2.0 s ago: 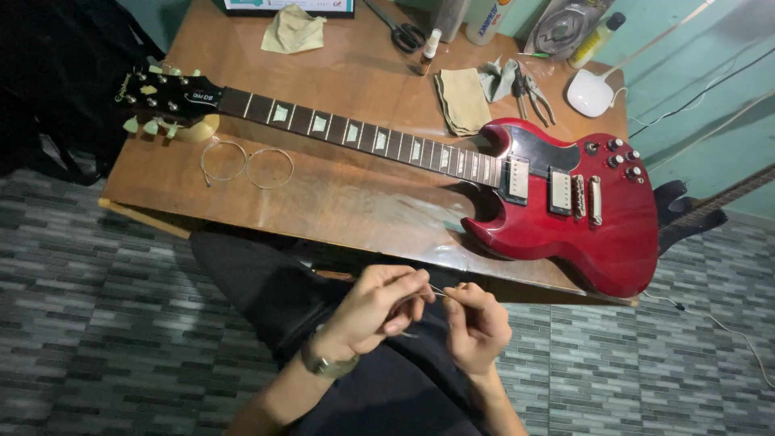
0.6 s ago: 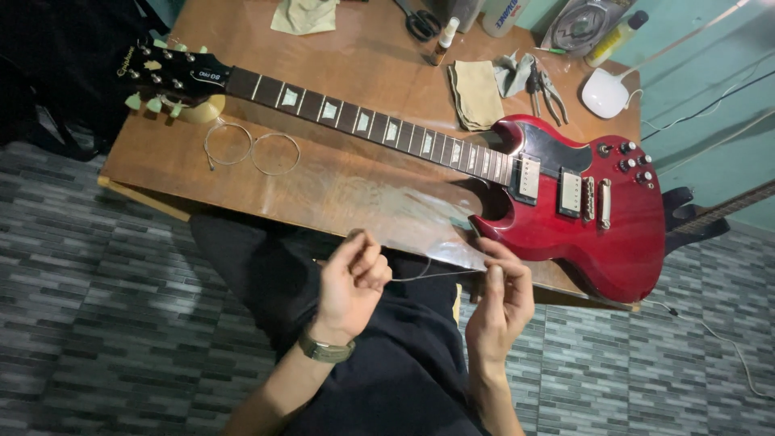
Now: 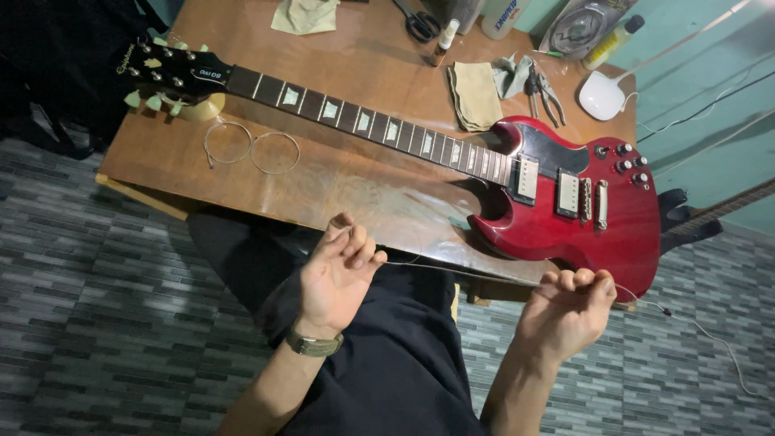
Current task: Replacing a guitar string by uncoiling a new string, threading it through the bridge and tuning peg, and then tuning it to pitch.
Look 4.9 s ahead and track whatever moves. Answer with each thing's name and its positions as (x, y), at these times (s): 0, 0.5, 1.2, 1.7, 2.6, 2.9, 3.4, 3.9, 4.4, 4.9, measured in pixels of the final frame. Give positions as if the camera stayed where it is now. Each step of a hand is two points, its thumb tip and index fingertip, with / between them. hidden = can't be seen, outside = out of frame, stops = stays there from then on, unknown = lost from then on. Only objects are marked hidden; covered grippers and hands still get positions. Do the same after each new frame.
thin metal guitar string: (436, 269) (410, 272) (416, 278) (406, 344) (400, 323) (383, 313) (377, 266) (378, 321) (371, 286) (378, 292)
left hand: (347, 237)/(348, 227) (338, 231)/(374, 239) (423, 292)/(409, 313) (417, 282)/(429, 252) (410, 270)/(407, 263) (390, 260)/(390, 253) (280, 210)/(279, 204) (288, 230)/(289, 232) (491, 336)/(471, 248) (492, 290)/(494, 288)
right hand: (609, 279)/(601, 274) (556, 257)/(550, 251) (420, 276)/(416, 276) (424, 274)/(425, 267) (419, 274)/(422, 271) (448, 262)/(442, 263) (540, 261)/(533, 256) (674, 300)/(667, 283) (567, 260)/(549, 250) (500, 297)/(498, 286)

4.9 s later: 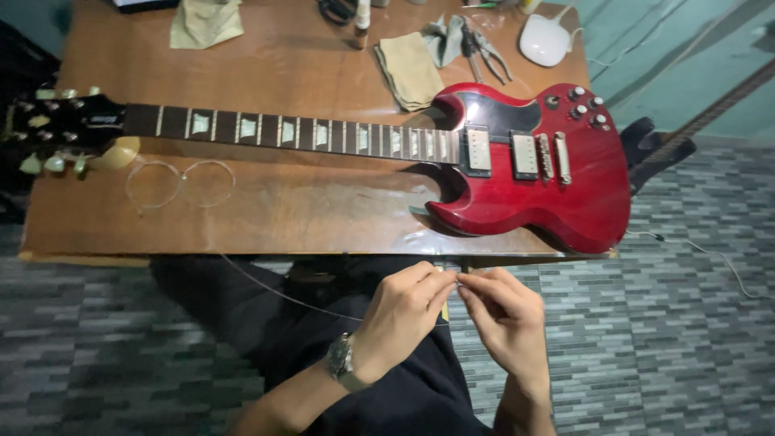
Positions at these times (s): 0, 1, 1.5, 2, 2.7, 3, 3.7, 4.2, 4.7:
thin metal guitar string: (333, 314) (333, 324) (531, 286) (546, 276) (561, 250) (557, 256) (553, 248) (564, 223) (575, 226)
left hand: (451, 284)/(452, 282) (207, 225)/(200, 223) (450, 340)/(452, 342) (446, 343)/(445, 347) (438, 341)/(438, 344) (436, 348)/(442, 354) (461, 322)/(463, 327) (564, 172)/(564, 162) (554, 160)/(559, 160)
right hand: (461, 289)/(457, 278) (488, 259)/(490, 261) (593, 176)/(594, 176) (579, 165)/(576, 163) (575, 163)/(576, 164) (577, 164)/(580, 165) (572, 167)/(571, 164) (575, 171)/(568, 156) (571, 164)/(579, 153)

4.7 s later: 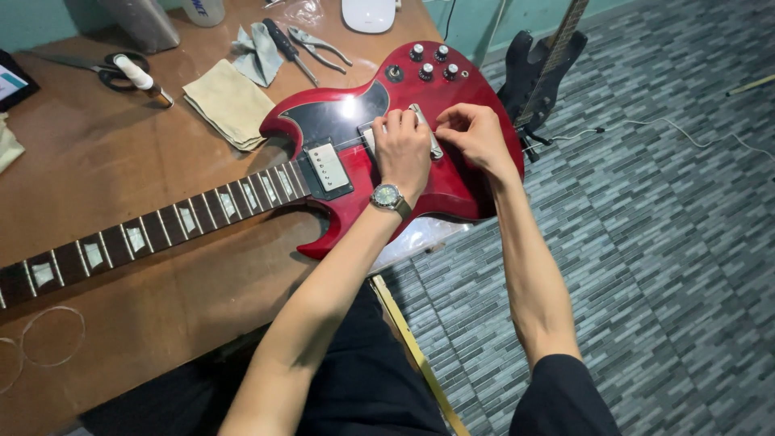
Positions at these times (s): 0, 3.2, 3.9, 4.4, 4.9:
thin metal guitar string: (466, 194) hidden (54, 320) (76, 310) (125, 312)
left hand: (418, 135)/(421, 134) outside outside outside outside
right hand: (434, 134)/(436, 119) (401, 152)/(385, 137) outside outside outside

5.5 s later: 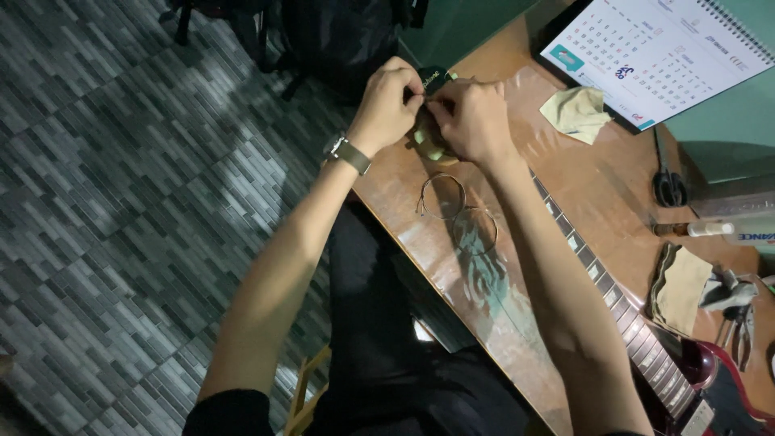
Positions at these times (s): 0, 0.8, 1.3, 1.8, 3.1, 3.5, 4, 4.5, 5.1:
thin metal guitar string: (509, 285) (602, 273) (601, 280) (602, 281) (593, 277) stops
pale green tuning key: (435, 141) (435, 141) (435, 141) (435, 141) (414, 122) (418, 120) (415, 123) (418, 123) (423, 133)
left hand: (415, 95)/(418, 97) (378, 92)/(378, 91) (381, 98)/(378, 95) (378, 98)/(375, 94) (404, 114)/(396, 128) (401, 118)/(397, 121) (402, 110)/(394, 119) (402, 111)/(397, 118) (407, 117)/(401, 116)
right hand: (435, 105)/(435, 107) (517, 191)/(514, 176) (530, 178)/(530, 175) (536, 182)/(523, 162) (404, 130)/(405, 144) (408, 134)/(403, 142) (411, 135)/(405, 139) (414, 136)/(407, 137) (414, 135)/(407, 133)

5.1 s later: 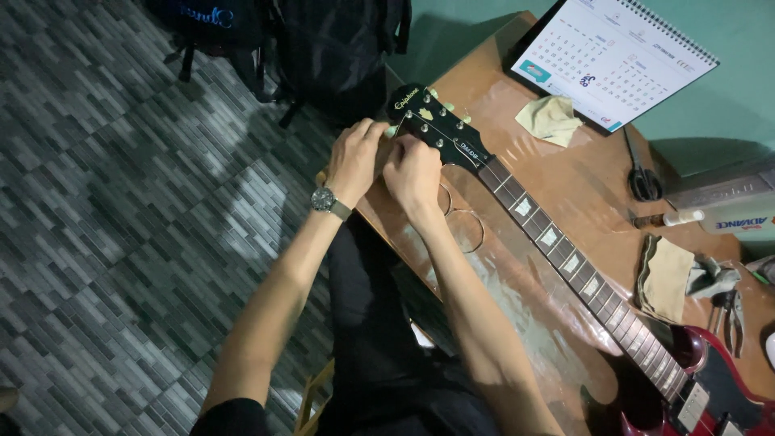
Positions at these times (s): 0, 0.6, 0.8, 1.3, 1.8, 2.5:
left hand: (390, 131)/(385, 131) (390, 129)/(379, 145) (383, 161)/(385, 123) (393, 149)/(383, 137) (398, 134)/(384, 143) (389, 148)/(386, 138)

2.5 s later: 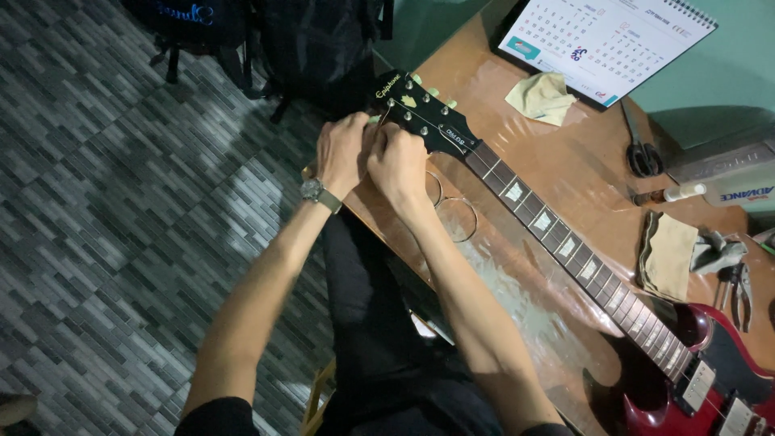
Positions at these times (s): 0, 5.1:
thin metal guitar string: (564, 248) (484, 220)
right hand: (380, 137)/(376, 141) outside

